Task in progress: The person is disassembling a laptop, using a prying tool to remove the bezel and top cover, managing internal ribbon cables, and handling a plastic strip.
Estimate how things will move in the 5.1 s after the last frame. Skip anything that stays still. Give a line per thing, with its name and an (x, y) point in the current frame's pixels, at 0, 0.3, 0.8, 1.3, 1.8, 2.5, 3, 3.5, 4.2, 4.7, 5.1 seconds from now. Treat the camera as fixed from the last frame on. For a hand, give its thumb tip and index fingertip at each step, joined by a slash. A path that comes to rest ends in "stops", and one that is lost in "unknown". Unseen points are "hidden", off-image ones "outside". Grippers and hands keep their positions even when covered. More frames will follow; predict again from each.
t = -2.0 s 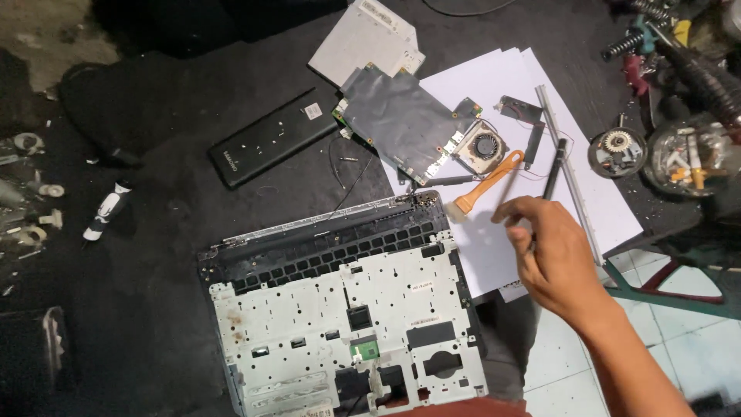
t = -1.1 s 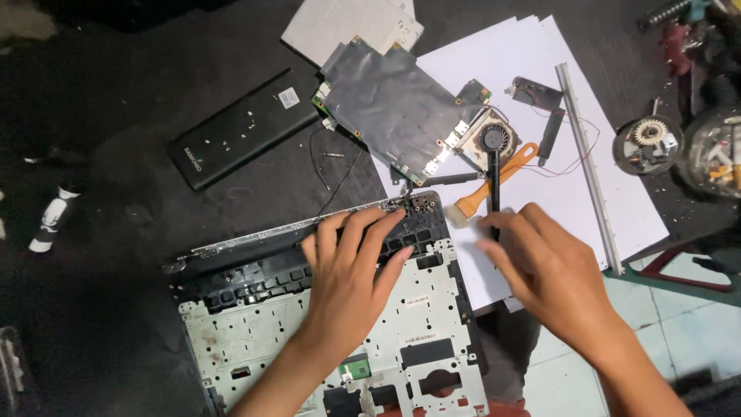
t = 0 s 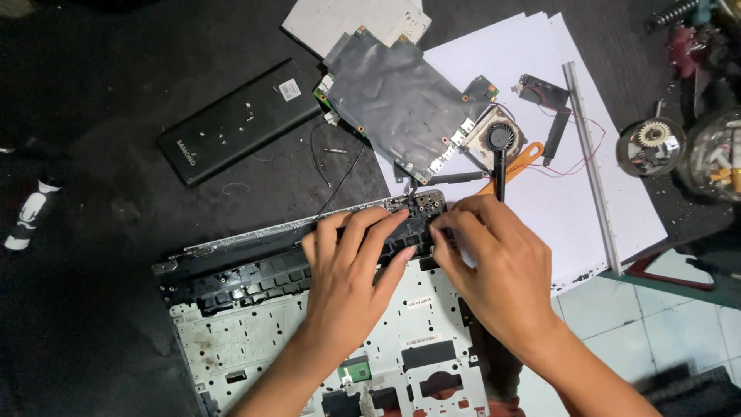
black tweezers (prying tool): (499, 180) (499, 178) (493, 178) (492, 185) (493, 194) (507, 204) (525, 218) (526, 221) (534, 197) (557, 209) (557, 209)
left hand: (411, 251)/(405, 217) (412, 251)/(406, 215) (410, 251)/(404, 215) (407, 254)/(403, 217) (406, 255)/(402, 222) (415, 264)/(426, 239) (445, 266)/(455, 264) (429, 267)/(449, 269) (407, 242)/(401, 216) stops
right hand: (442, 228)/(442, 223) (450, 221)/(449, 213) (436, 218)/(441, 217) (437, 217)/(443, 220) (437, 226)/(440, 221) (447, 236)/(443, 227) (455, 263)/(441, 270) (454, 265)/(435, 270) (436, 220)/(433, 211) (444, 221)/(438, 215) (434, 222)/(445, 206)

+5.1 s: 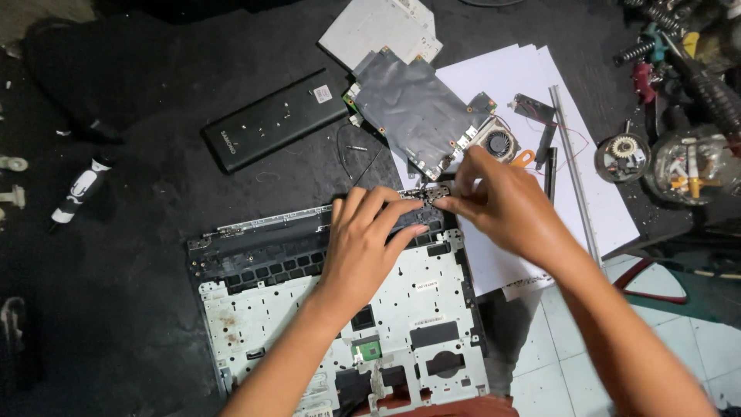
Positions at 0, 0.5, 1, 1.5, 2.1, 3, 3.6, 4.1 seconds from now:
right hand: (447, 210)/(457, 197) (452, 205)/(453, 185) (471, 219)/(452, 212) (477, 220)/(449, 209) (473, 221)/(447, 206) (480, 229)/(449, 208) (474, 226)/(446, 208) (600, 225)/(544, 196)

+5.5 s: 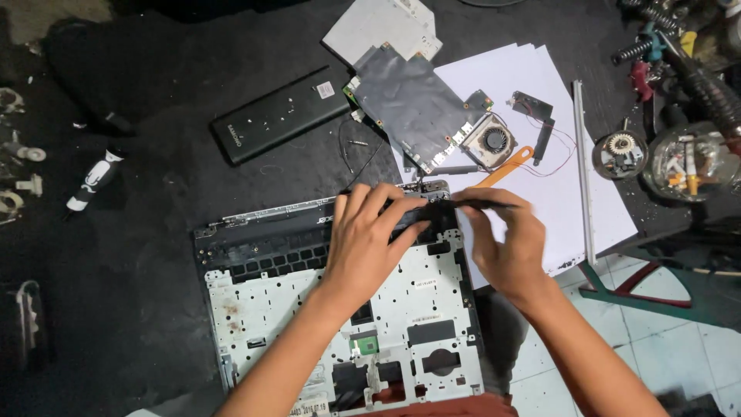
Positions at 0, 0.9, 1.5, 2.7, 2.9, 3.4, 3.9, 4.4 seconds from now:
black tweezers (prying tool): (489, 205) (513, 221) (486, 223) (504, 222) (531, 203) (507, 217) (503, 210) (503, 210)
laptop top cover with metal keyboard plate: (345, 308) (344, 307) (344, 308) (344, 308) (345, 307) (346, 313) (346, 313) (354, 322)
left hand: (424, 224)/(422, 207) (425, 222)/(422, 207) (424, 223)/(423, 206) (423, 222)/(420, 206) (424, 220)/(421, 206) (410, 212)/(409, 181) (247, 380)/(220, 412) (250, 406)/(245, 412)
right hand: (466, 202)/(459, 198) (490, 212)/(496, 208) (458, 212)/(457, 212) (473, 210)/(464, 209) (541, 201)/(546, 190) (503, 221)/(529, 188) (475, 308)/(507, 323) (454, 324)/(470, 322)

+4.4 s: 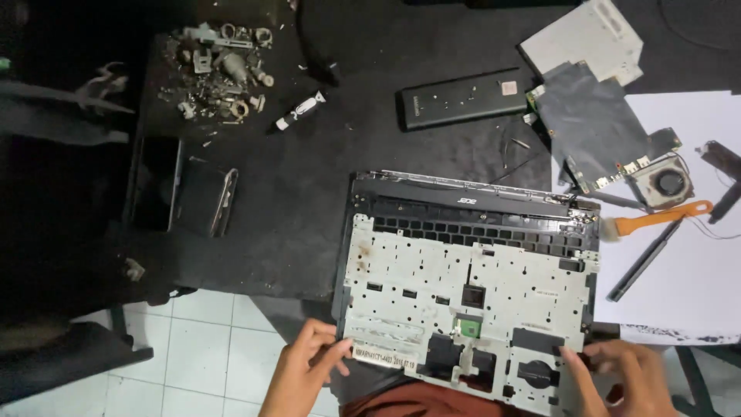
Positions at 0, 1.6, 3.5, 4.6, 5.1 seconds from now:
laptop top cover with metal keyboard plate: (465, 303) (466, 287) (480, 321) (462, 322) (488, 325)
right hand: (563, 346)/(582, 351) (580, 320)/(588, 299) (684, 289)/(633, 271) (661, 264)/(632, 281) (648, 260)/(622, 267)

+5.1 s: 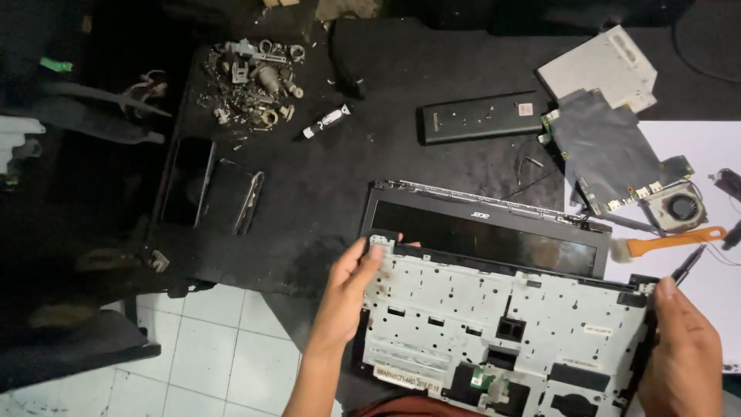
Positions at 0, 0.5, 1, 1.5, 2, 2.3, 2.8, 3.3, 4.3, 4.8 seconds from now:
laptop top cover with metal keyboard plate: (498, 330) (490, 328) (467, 294) (473, 293) (463, 288) (462, 289) (461, 289) (467, 286) (464, 285) (481, 285)
left hand: (379, 249)/(395, 241) (373, 235)/(375, 231) (374, 207)/(368, 197) (389, 221)/(381, 191) (423, 242)/(422, 220) (423, 241)/(420, 219) (421, 244)/(419, 224) (568, 229)/(573, 215) (573, 219)/(579, 221) (576, 196)/(584, 196)
right hand: (662, 280)/(635, 286) (645, 277)/(638, 299) (605, 249)/(612, 245) (624, 244)/(633, 240) (608, 229)/(610, 239) (607, 231)/(609, 232) (605, 230)/(625, 249) (602, 238)/(594, 234) (606, 233)/(606, 224) (637, 254)/(637, 247)

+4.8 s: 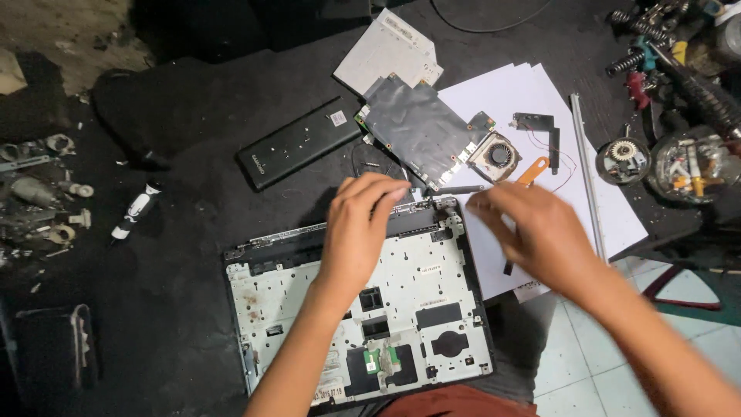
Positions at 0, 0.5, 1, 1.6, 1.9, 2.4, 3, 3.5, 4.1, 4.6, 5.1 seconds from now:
left hand: (402, 192)/(410, 187) (269, 324)/(248, 290) (277, 323)/(241, 276) (277, 316)/(239, 269) (276, 312)/(239, 271) (354, 277)/(353, 246) (438, 210)/(437, 209) (437, 210)/(436, 209) (439, 227)/(439, 207) (441, 219)/(440, 202) (438, 218)/(438, 203)
right hand: (475, 217)/(472, 211) (454, 271)/(452, 230) (452, 261)/(447, 223) (458, 257)/(446, 223) (451, 264)/(449, 226) (450, 260)/(451, 221) (453, 248)/(453, 219) (457, 255)/(454, 227) (482, 229)/(464, 208) (475, 205)/(465, 205) (469, 200)/(458, 203)

